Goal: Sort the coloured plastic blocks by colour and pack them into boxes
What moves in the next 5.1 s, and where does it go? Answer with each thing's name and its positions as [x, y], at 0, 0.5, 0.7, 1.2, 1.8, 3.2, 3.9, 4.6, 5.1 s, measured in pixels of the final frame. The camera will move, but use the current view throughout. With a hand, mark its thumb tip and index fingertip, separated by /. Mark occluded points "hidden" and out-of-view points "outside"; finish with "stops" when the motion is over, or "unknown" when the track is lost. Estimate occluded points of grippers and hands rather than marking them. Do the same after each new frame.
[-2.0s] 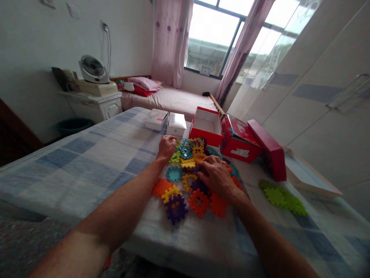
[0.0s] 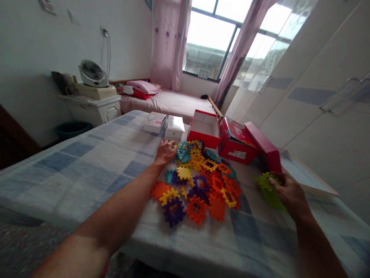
lime green frame block: hidden hidden [179, 148] [177, 145] [173, 142] [194, 158] hidden hidden hidden
left hand: [176, 147]/[178, 146] [178, 143]/[180, 144] [178, 142]/[180, 143] [173, 141]/[176, 138] [168, 139]/[170, 135] [196, 151]/[197, 149] [183, 142]/[184, 141] [171, 140]/[174, 137] [171, 141]/[174, 139]
right hand: [269, 178]/[268, 175] [232, 170]/[227, 169] [201, 170]/[199, 174] [187, 169]/[191, 165] [191, 172]/[187, 160] [198, 157]/[199, 156] [274, 180]/[273, 175] [250, 184]/[246, 177] [220, 195]/[216, 185]

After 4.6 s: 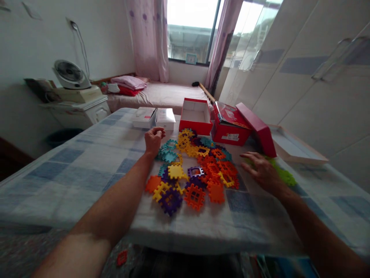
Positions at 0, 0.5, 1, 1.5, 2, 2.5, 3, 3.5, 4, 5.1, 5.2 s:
large bunch of yellow blocks: hidden hidden hidden hidden [183, 141] [183, 141] [191, 147] [188, 145] [185, 146] [189, 139] [189, 139]
left hand: [161, 133]/[164, 130] [161, 134]/[163, 131] [161, 135]/[165, 132] [162, 135]/[165, 132] [162, 135]/[165, 132] [163, 135]/[167, 132] [186, 147]/[186, 137] [178, 144]/[182, 142] [181, 143]/[183, 143] [183, 137]/[190, 136] [183, 135]/[190, 135]
right hand: [243, 163]/[239, 157] [214, 178]/[210, 169] [195, 158]/[190, 158] [171, 174]/[172, 171] [177, 169]/[177, 161] [203, 140]/[202, 146] [198, 149]/[199, 148] [193, 144]/[195, 147] [189, 148]/[191, 148] [194, 137]/[194, 133] [194, 136]/[194, 133]

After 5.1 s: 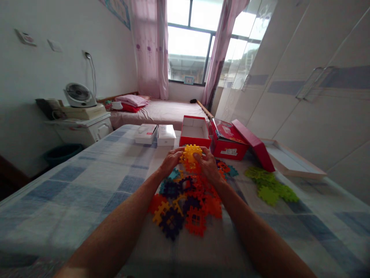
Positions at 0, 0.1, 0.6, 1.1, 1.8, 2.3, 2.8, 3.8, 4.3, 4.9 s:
large bunch of yellow blocks: [191, 156] [191, 156] [200, 148] [200, 148] [236, 162] [322, 192] [314, 200] [317, 202] stops
small orange block: hidden hidden hidden [194, 160] [190, 156] [187, 155] [173, 146] [169, 148] stops
left hand: [184, 153]/[191, 152] [185, 152]/[191, 151] [195, 157]/[193, 154] [194, 162]/[191, 161] [187, 160]/[188, 158] [184, 158]/[186, 155] [170, 150]/[172, 148] [167, 151]/[169, 150] stops
right hand: [195, 153]/[195, 149] [195, 152]/[195, 149] [204, 149]/[206, 146] [205, 148]/[207, 145] [242, 158]/[243, 155] [329, 188]/[336, 189] [314, 184]/[313, 179] [186, 155]/[184, 156] [213, 160]/[213, 162] [209, 166]/[210, 162]

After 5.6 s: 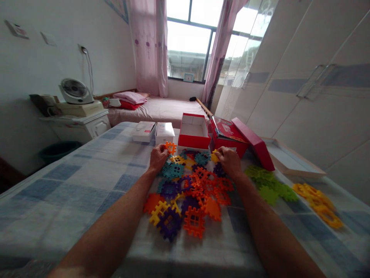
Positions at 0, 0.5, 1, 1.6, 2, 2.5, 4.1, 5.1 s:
small orange block: [171, 148] [170, 148] [163, 149] [163, 149] [163, 149] [163, 149] hidden hidden
small stack of yellow blocks: [215, 156] [190, 165] [190, 164] [192, 160] [188, 152] [192, 152] [311, 195] hidden
small purple block: hidden hidden hidden hidden [190, 164] [189, 164] [171, 146] [166, 147]
left hand: [167, 151]/[169, 150] [166, 151]/[167, 145] [181, 158]/[178, 158] [176, 150]/[175, 147] [177, 146]/[175, 142] [182, 143]/[190, 143] [170, 146]/[170, 151] [165, 149]/[167, 149]
right hand: [217, 152]/[217, 154] [193, 165]/[193, 166] [189, 169]/[194, 164] [195, 160]/[196, 162] [195, 153]/[195, 154] [195, 153]/[195, 151] [323, 187]/[326, 182] [185, 177]/[184, 178]

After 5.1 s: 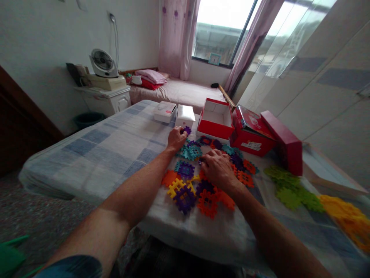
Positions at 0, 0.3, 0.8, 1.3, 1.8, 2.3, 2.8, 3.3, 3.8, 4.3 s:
bunch of yellow window blocks: hidden hidden [212, 153] [196, 185] [199, 179] [205, 176] [202, 184] [183, 194] [183, 193] [228, 152]
left hand: [185, 132]/[186, 132] [185, 132]/[186, 132] [185, 132]/[186, 131] [184, 132]/[185, 130] [184, 132]/[185, 130] [184, 131]/[183, 123] [184, 132]/[184, 126] [183, 132]/[184, 126] [183, 132]/[185, 127] [208, 135]/[209, 132]
right hand: [203, 162]/[201, 163] [196, 160]/[199, 156] [217, 155]/[213, 150] [200, 181]/[195, 177] [203, 172]/[200, 171] [209, 172]/[196, 167] [205, 181]/[194, 173] [186, 193]/[180, 184] [186, 192]/[183, 179] [227, 148]/[226, 146]

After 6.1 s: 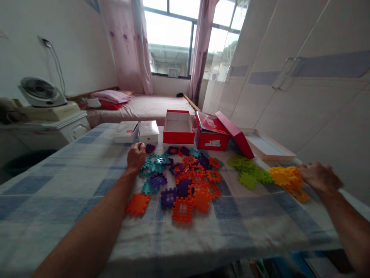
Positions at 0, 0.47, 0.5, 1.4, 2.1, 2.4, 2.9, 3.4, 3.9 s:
left hand: [143, 144]/[145, 144] [158, 149]/[160, 151] [159, 150]/[161, 151] [185, 173]/[186, 165] [172, 157]/[172, 153] [186, 175]/[188, 167] [186, 179]/[188, 167] [184, 183]/[188, 167] [184, 180]/[189, 160]
right hand: [296, 160]/[299, 162] [212, 159]/[213, 157] [211, 160]/[212, 158] [210, 161]/[212, 160] [211, 174]/[210, 172] [199, 172]/[197, 169] [197, 176]/[199, 170] [199, 175]/[197, 172] [196, 180]/[197, 174]

